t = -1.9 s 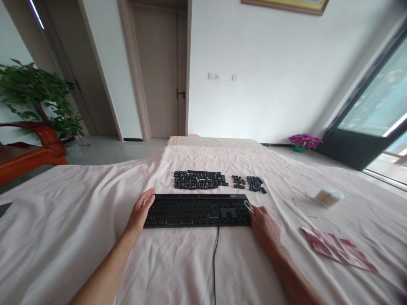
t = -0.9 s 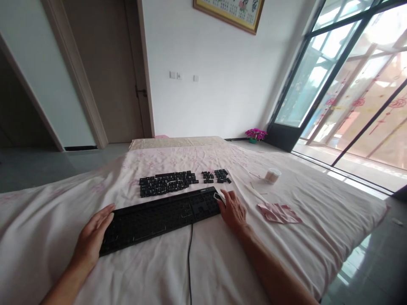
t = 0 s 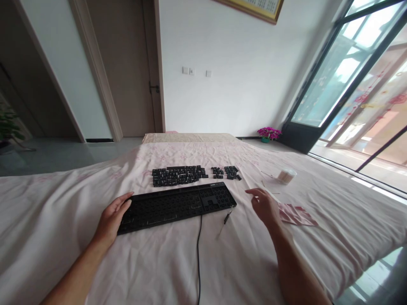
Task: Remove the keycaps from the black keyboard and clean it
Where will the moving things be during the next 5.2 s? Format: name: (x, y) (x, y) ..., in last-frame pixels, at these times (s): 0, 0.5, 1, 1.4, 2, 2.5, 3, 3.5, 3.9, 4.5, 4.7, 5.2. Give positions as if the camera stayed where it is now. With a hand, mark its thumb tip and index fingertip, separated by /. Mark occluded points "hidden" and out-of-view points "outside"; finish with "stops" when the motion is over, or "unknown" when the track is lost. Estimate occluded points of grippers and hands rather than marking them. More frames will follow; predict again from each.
pink cleaning cloth: (298, 215) (301, 215) (255, 220) (261, 218) (261, 218) (261, 218) (239, 206) (153, 204) (188, 196) (177, 203) (158, 191) (173, 189)
right hand: (255, 199)/(247, 193) (274, 205)/(272, 205) (252, 199)/(252, 202) (268, 190)/(267, 186) (261, 184)/(262, 183) unknown

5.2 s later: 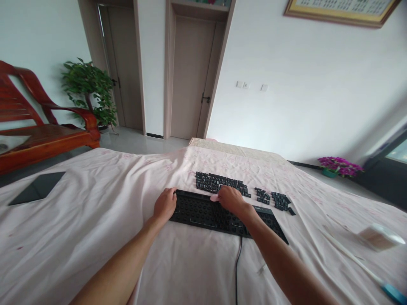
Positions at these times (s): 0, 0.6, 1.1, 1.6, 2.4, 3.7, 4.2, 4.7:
pink cleaning cloth: (215, 197) (227, 200) (270, 213) (259, 223) (176, 196) (209, 205) (236, 217) (217, 224)
left hand: (174, 194)/(178, 189) (174, 194)/(177, 190) (174, 195)/(177, 190) (173, 192)/(175, 189) (167, 190)/(173, 186) (174, 194)/(179, 190) stops
right hand: (221, 196)/(220, 197) (234, 201)/(229, 203) (276, 218)/(274, 219) (266, 231)/(257, 229) (179, 199)/(175, 201) (217, 207)/(211, 209) (241, 215)/(240, 218) (226, 222)/(215, 224)

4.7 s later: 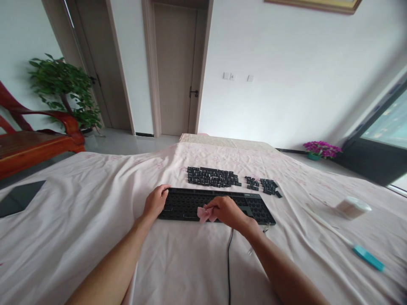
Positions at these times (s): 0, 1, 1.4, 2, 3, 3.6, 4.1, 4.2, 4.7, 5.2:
pink cleaning cloth: (205, 213) (247, 204) (280, 218) (330, 240) (338, 242) stops
cotton swab: (309, 208) (309, 208) hidden hidden hidden (210, 191) (206, 198) (206, 198) (204, 200) (209, 209)
right hand: (216, 211)/(206, 214) (255, 204)/(252, 206) unknown

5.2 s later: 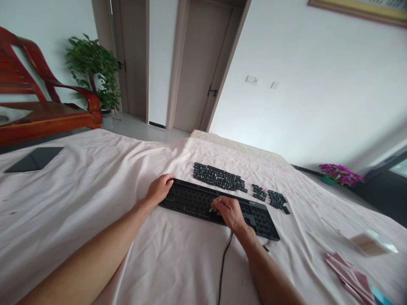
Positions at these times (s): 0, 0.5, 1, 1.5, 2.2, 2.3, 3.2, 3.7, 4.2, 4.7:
cotton swab: (212, 208) (214, 195) (213, 199) (215, 203) (217, 193) (216, 194) (218, 205) (221, 197) (224, 206) (224, 202)
right hand: (215, 201)/(212, 207) (217, 196)/(212, 194) (218, 197)/(213, 199) (218, 200)/(214, 205) (222, 195)/(216, 194) (221, 195)/(216, 195) (223, 197)/(219, 202) (225, 195)/(221, 197) (228, 199)/(225, 205) (229, 196)/(225, 200)

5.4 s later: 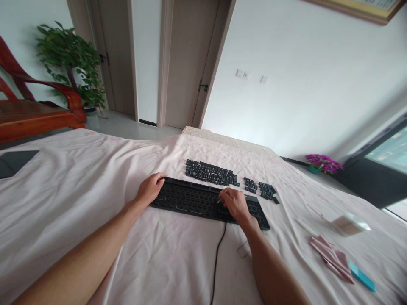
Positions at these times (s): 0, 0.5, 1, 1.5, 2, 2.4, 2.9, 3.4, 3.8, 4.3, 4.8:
cotton swab: (220, 199) (222, 203) (222, 194) (226, 203) (226, 204) (228, 205) (216, 202) (209, 202) (205, 202) (207, 205) (217, 208)
right hand: (223, 192)/(220, 199) (223, 193)/(220, 198) (225, 189)/(221, 192) (227, 194)/(225, 199) (225, 195)/(223, 201) (226, 197)/(226, 202) (217, 196)/(215, 200) (211, 197)/(208, 201) (209, 199)/(205, 201) (209, 203)/(205, 205) (218, 204)/(215, 207)

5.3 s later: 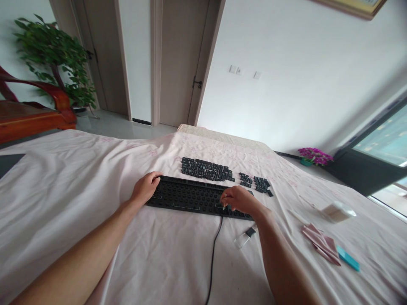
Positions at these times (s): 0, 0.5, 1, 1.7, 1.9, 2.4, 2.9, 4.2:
cotton swab: (225, 205) (216, 204) (196, 203) (193, 191) (193, 194) (197, 203) (198, 190) (202, 188)
right hand: (224, 201)/(223, 205) (215, 201)/(212, 205) (198, 199)/(194, 202) (197, 192)/(193, 191) (197, 192)/(193, 194) (201, 197)/(198, 204) (202, 192)/(197, 191) (206, 191)/(201, 188)

